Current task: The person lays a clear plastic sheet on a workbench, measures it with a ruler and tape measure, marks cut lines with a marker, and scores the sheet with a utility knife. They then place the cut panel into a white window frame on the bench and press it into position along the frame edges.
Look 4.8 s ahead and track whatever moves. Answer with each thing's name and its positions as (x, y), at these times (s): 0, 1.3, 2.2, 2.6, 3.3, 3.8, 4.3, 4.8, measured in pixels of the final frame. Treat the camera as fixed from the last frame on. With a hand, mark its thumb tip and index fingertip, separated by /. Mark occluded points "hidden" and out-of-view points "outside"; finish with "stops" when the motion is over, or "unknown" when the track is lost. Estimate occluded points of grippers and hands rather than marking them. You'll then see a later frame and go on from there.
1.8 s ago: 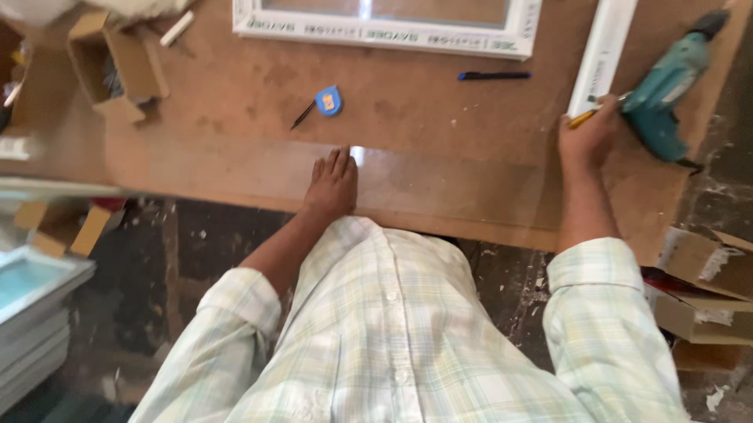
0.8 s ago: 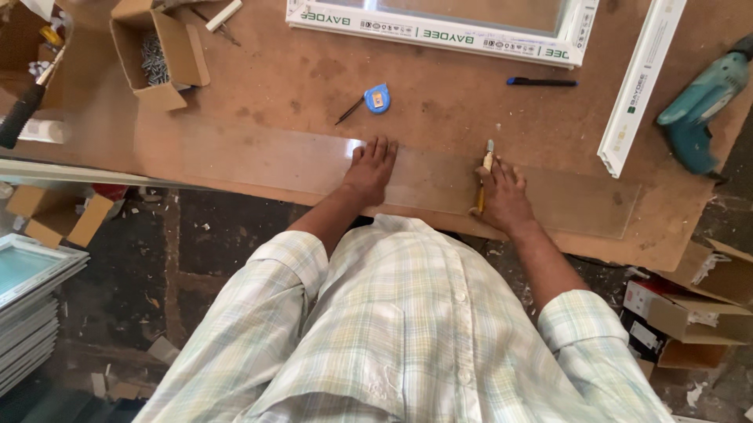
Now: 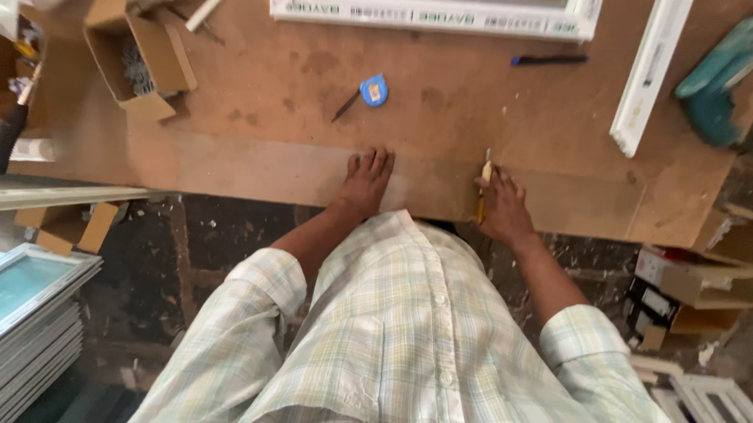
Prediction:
clear sheet strip: (418, 184) (422, 186) (411, 193) (412, 194) (416, 191) (523, 210) stops
yellow-handled cutter: (484, 186) (417, 251) (401, 241) (402, 243) (447, 228) (448, 236) (466, 234) (471, 244)
left hand: (377, 198)/(388, 153) (391, 183)/(392, 193) (384, 195)/(384, 204) (383, 195)/(384, 205) (374, 190)/(379, 193) (356, 181)/(356, 189) (364, 170)/(353, 165) (372, 200)/(359, 181)
right hand: (474, 214)/(479, 177) (415, 255)/(411, 238) (397, 246)/(393, 231) (398, 245)/(394, 235) (452, 202)/(435, 198) (461, 207)/(454, 205) (471, 205)/(467, 202) (478, 214)/(473, 209)

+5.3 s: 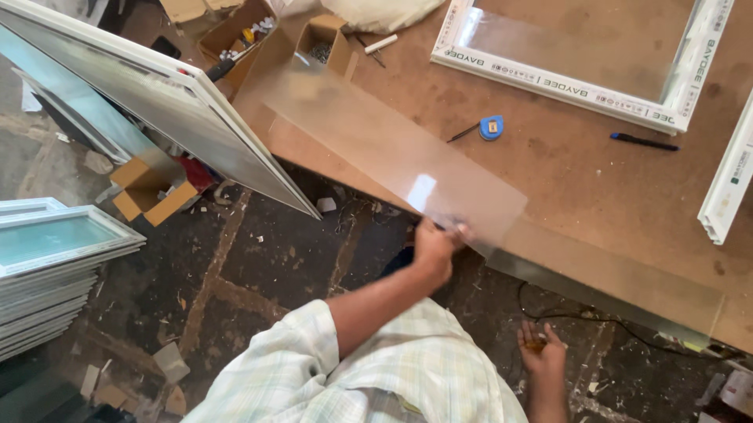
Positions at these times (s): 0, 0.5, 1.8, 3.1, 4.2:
clear sheet strip: (606, 280) (606, 280) (573, 245) (535, 222) (535, 222)
clear sheet offcut: (394, 155) (302, 58) (332, 56) stops
yellow-handled cutter: (537, 344) (539, 375) (545, 204) (594, 153) (594, 153)
blue and white tape measure: (491, 127) (491, 127) (491, 127) (570, 240) (564, 345)
left hand: (464, 228)/(455, 215) (369, 107)/(368, 97) (443, 141)/(433, 129) (539, 266)/(552, 226) (546, 201)/(570, 187)
right hand: (548, 318)/(542, 316) (550, 344)/(541, 345) (522, 213)/(557, 209) (557, 248)/(550, 232) (557, 344)/(544, 341)

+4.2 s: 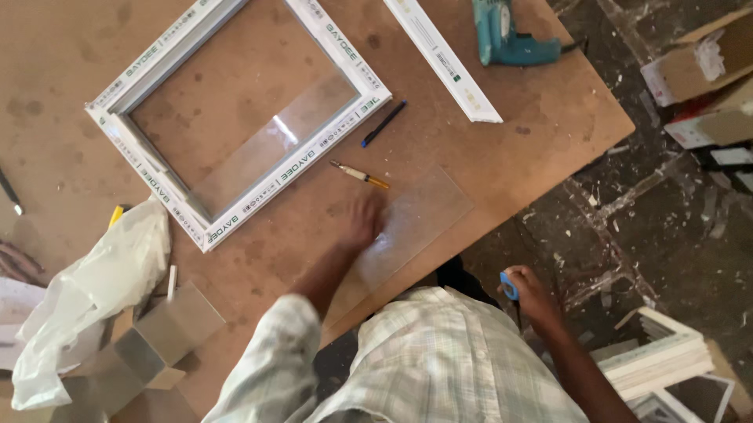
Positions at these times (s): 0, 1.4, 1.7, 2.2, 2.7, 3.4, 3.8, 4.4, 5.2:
blue and white tape measure: (509, 284) (547, 307) (528, 285) stops
black marker with blue cap: (384, 123) (382, 152) (391, 155) (391, 179) (407, 191) (434, 186) (436, 191) (438, 192) (425, 200)
left hand: (386, 214)/(385, 190) (378, 145)/(385, 161) (386, 165)/(394, 167) (386, 184)/(390, 184) (433, 187)/(430, 193) (450, 193)/(449, 192) (449, 198)/(449, 195) (449, 198)/(450, 194) (444, 202)/(441, 200)
right hand: (513, 271)/(506, 274) (528, 295)/(527, 294) (507, 272)/(510, 274) (509, 269)/(512, 274) (512, 276)/(515, 281) stops

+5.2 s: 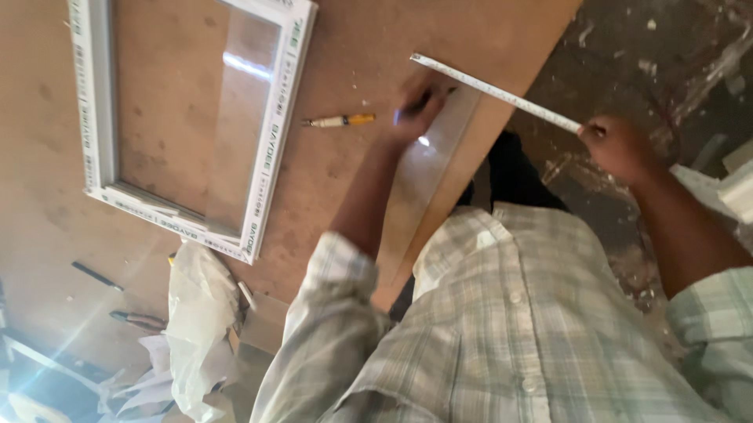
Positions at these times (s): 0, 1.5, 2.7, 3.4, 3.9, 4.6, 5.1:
blue and white tape measure: (594, 133) (569, 223) (549, 225) (552, 223) (553, 223) (583, 252) (573, 300)
black marker with blue cap: (418, 105) (346, 133) (396, 185) (406, 190) (405, 190) (424, 149) (501, 209)
left hand: (445, 92)/(440, 92) (361, 112)/(359, 113) (412, 186)/(416, 183) (420, 189)/(419, 187) (420, 189)/(418, 188) (418, 158)/(426, 178) (496, 224)/(490, 243)
right hand: (578, 130)/(585, 137) (554, 217)/(554, 213) (537, 221)/(540, 219) (543, 221)/(548, 221) (542, 221)/(548, 222) (568, 237)/(567, 243) (569, 290)/(563, 290)

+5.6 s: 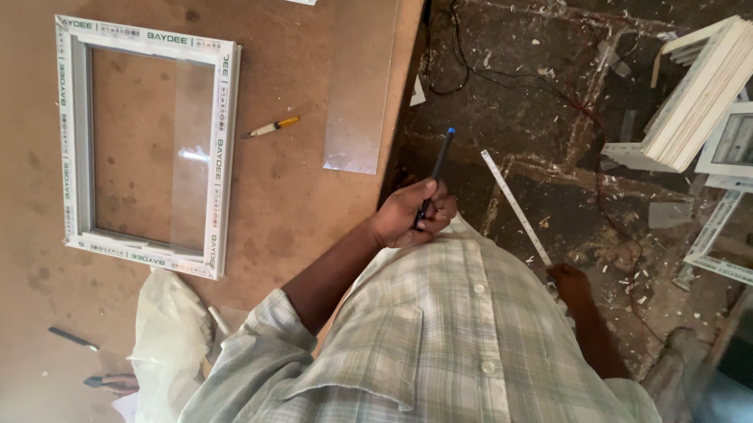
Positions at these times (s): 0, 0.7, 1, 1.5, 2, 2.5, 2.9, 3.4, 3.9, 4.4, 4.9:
clear sheet strip: (359, 80) (359, 80) (359, 80) (359, 80) (359, 80) (359, 80) (359, 80) (343, 83) (329, 137) stops
blue and white tape measure: (555, 275) (567, 252) (582, 229) (585, 168) (593, 116) (593, 48) (433, 36) (382, 64) (335, 91) (318, 73) (300, 68)
black marker with blue cap: (437, 174) (422, 142) (407, 125) (385, 121) (396, 106) (424, 135) (414, 152) (350, 190) (351, 163) (300, 121) (246, 77)
left hand: (431, 177)/(429, 202) (413, 150)/(415, 174) (405, 137)/(412, 158) (390, 138)/(394, 157) (416, 134)/(421, 118) (430, 153)/(428, 136) (422, 182)/(408, 167) (359, 203)/(362, 200) (360, 171)/(356, 160) (320, 86)/(312, 79) (354, 71)/(336, 63)
right hand: (546, 264)/(543, 264) (555, 251)/(553, 247) (573, 226)/(574, 224) (575, 161)/(574, 165) (569, 113)/(569, 119) (562, 32)/(558, 51) (424, 49)/(409, 31) (394, 85)/(376, 47) (330, 104)/(329, 86) (308, 0)/outside outside

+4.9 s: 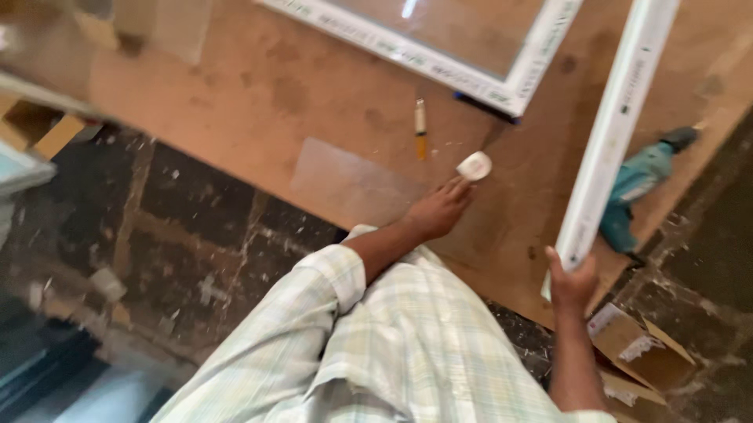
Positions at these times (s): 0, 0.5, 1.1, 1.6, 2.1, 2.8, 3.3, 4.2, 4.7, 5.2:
clear sheet strip: (382, 200) (390, 207) (379, 178) stops
white PVC profile strip: (612, 135) (418, 193) (365, 201) (361, 201) (359, 202) (367, 204) stops
left hand: (456, 212)/(470, 195) (381, 208)/(338, 172) (336, 194)/(289, 181) (335, 193)/(291, 169) (329, 188)/(289, 163) (334, 183)/(289, 159) (333, 187)/(289, 163) (331, 188)/(287, 165) (335, 190)/(290, 165) (358, 203)/(292, 166)
right hand: (548, 249)/(573, 251) (482, 278)/(495, 255) (431, 250)/(445, 219) (460, 275)/(486, 247) (450, 273)/(469, 252) (450, 269)/(469, 247) stops

